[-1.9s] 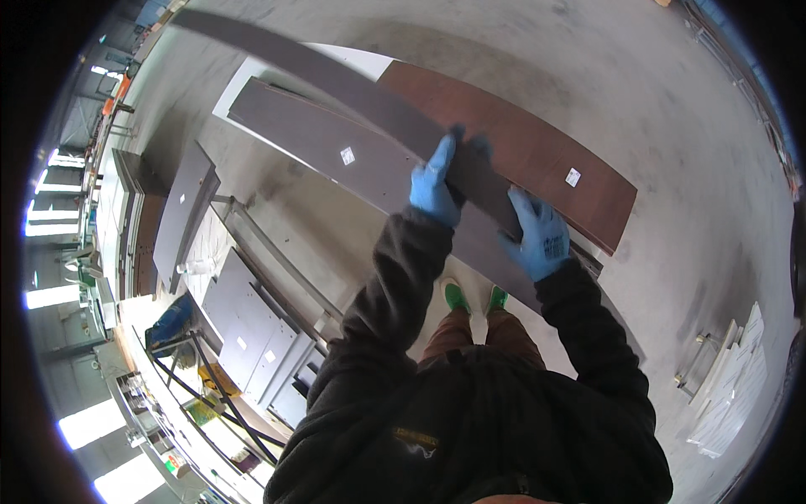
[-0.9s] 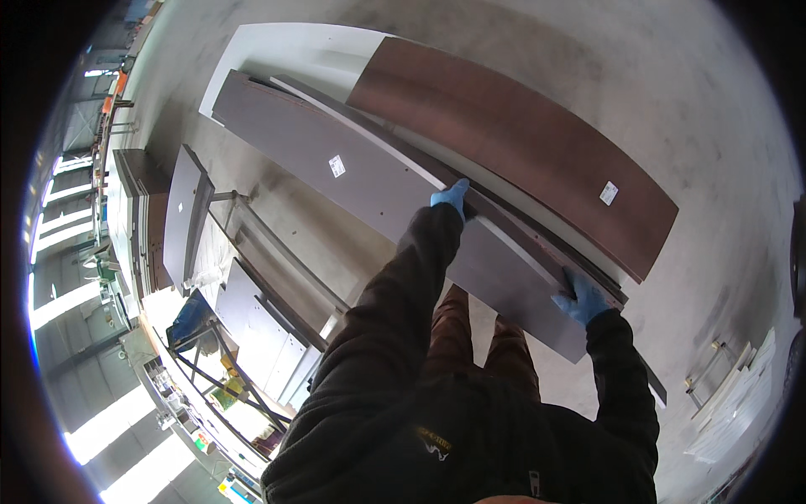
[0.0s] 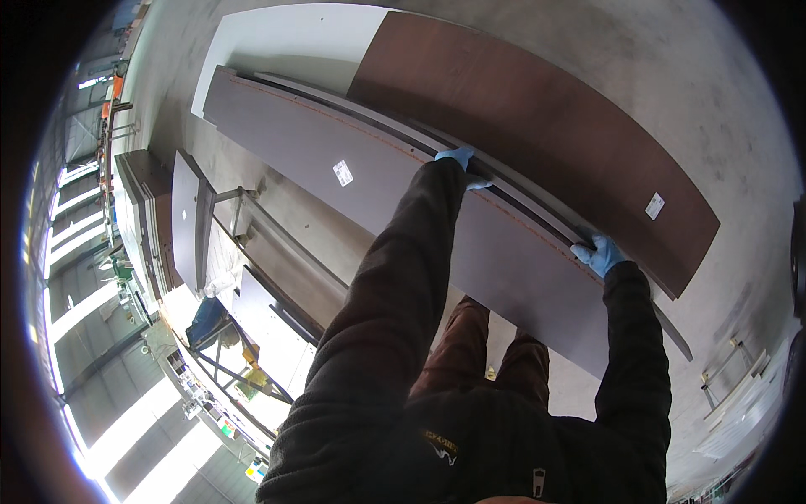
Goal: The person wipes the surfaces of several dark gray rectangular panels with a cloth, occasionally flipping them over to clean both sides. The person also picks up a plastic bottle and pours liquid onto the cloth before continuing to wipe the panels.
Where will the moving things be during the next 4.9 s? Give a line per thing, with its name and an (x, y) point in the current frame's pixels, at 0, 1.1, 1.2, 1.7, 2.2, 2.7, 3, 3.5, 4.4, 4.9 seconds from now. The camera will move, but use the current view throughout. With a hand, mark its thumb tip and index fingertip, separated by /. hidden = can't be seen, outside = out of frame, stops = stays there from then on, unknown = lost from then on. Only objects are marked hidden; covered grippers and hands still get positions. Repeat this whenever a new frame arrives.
long narrow dark gray panel: (485, 173) (462, 162) (462, 160) (462, 156) (460, 151) (465, 156) (505, 177) (513, 185) stops
wide reddish-brown panel: (554, 132) (554, 132) (554, 132) (554, 132) (554, 132) (554, 132) (554, 132) (554, 132) (567, 137) (572, 146)
left hand: (470, 144)/(475, 153) (418, 134)/(410, 146) (416, 136)/(418, 150) (425, 138)/(414, 144) (426, 134)/(407, 136) (421, 133)/(409, 131) (438, 136)/(427, 131) (503, 153)/(496, 113) (494, 155)/(488, 112) (489, 162)/(480, 116)
right hand: (573, 248)/(584, 231) (523, 213)/(537, 192) (521, 214)/(535, 193) (508, 198)/(521, 179) (505, 195)/(521, 171) (521, 188)/(535, 171) (611, 249)/(629, 238) (637, 233)/(653, 223) (674, 322)/(679, 320) (669, 275)/(675, 282)

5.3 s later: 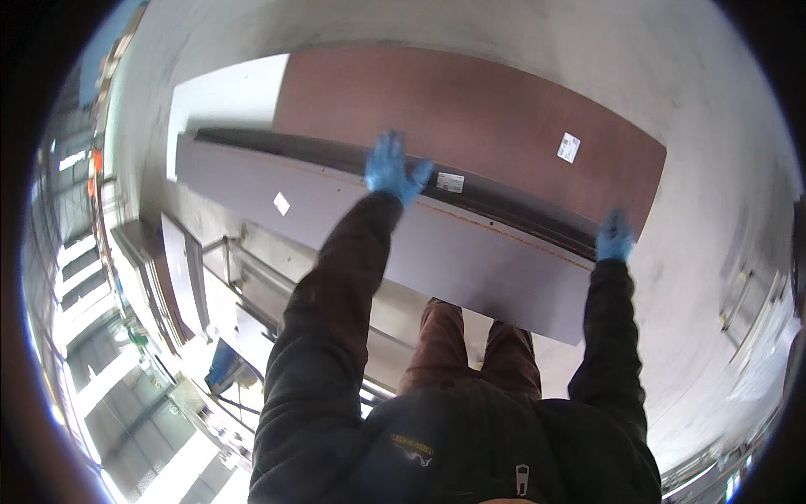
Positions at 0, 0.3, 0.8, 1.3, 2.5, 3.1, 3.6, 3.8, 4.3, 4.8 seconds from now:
beige cloth: hidden hidden (456, 474) (456, 474) (456, 474) (455, 475) (436, 479) (409, 496) (366, 476) (309, 448)
left hand: (427, 167)/(400, 135) (476, 324)/(436, 289) (438, 388)/(429, 379) (473, 427)/(477, 424) (484, 442)/(496, 440) (453, 468)/(467, 474) (449, 484)/(444, 479) (424, 498)/(413, 493) (391, 481)/(382, 464) (337, 459)/(336, 448)
right hand: (607, 215)/(615, 211) (490, 282)/(484, 277) (403, 343)/(401, 338) (414, 417)/(416, 406) (386, 419)/(387, 409) (418, 443)/(417, 434) (411, 458)/(411, 451) (398, 476)/(394, 469) (353, 477)/(353, 473) (290, 443)/(288, 437)

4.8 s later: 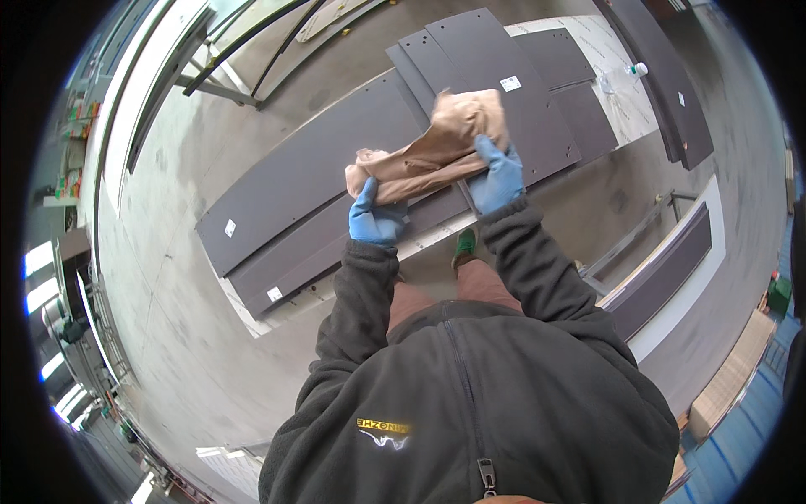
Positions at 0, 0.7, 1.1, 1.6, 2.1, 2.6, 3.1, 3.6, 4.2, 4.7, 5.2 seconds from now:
beige cloth: (431, 154) (346, 184) (343, 180) (377, 169) (587, 125) (666, 68) (629, 63) (647, 70) (550, 106) (523, 124) (517, 125)
clear plastic bottle: (621, 78) (621, 78) (621, 78) (621, 78) (621, 78) (621, 78) (617, 77) (621, 80) (531, 188) (487, 218) (490, 216)
left hand: (370, 181)/(382, 167) (321, 196)/(356, 170) (331, 217)/(339, 193) (349, 165)/(383, 152) (574, 103)/(543, 108) (564, 116)/(546, 120) (556, 144)/(545, 148) (606, 113)/(588, 62) (549, 204)/(531, 158) (483, 198)/(500, 204) (479, 197)/(498, 205)
right hand: (473, 140)/(477, 123) (372, 212)/(371, 179) (377, 152)/(373, 153) (378, 180)/(382, 160) (606, 119)/(582, 114) (663, 73)/(666, 72) (629, 67)/(630, 64) (641, 76)/(644, 62) (565, 104)/(551, 99) (545, 117)/(521, 119) (540, 113)/(513, 121)

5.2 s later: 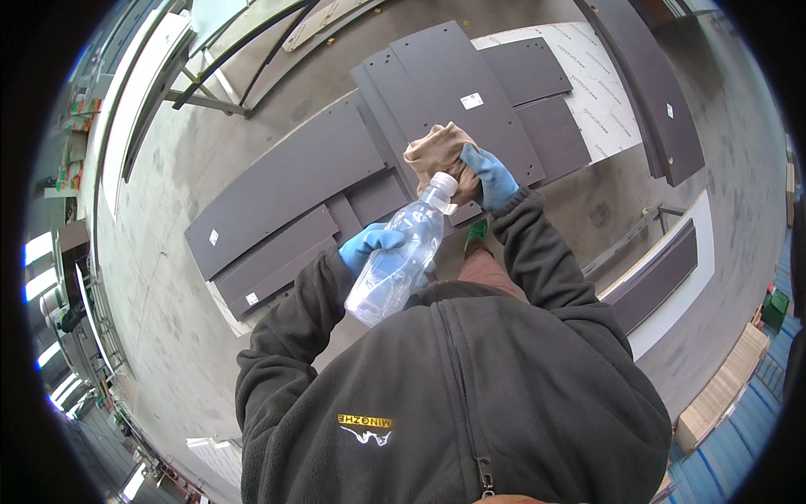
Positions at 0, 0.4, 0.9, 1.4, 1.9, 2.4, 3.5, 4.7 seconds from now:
beige cloth: (442, 159) (422, 168) (427, 174) (489, 118) (552, 119) (418, 80) (211, 267) (284, 164)
clear plastic bottle: (401, 253) (367, 254) (374, 243) (449, 142) (464, 111) (414, 122) stops
left hand: (393, 235)/(419, 239) (363, 237)/(393, 241) (374, 227)/(398, 235) (446, 176)/(435, 137) (464, 108)/(462, 103) (341, 175)/(314, 159) (263, 244)/(254, 241) (240, 257)/(219, 259)
right hand: (467, 145)/(444, 152) (444, 153)/(423, 162) (451, 156)/(427, 164) (514, 107)/(496, 106) (581, 111)/(569, 100) (438, 70)/(446, 62) (221, 278)/(212, 277) (279, 182)/(275, 165)

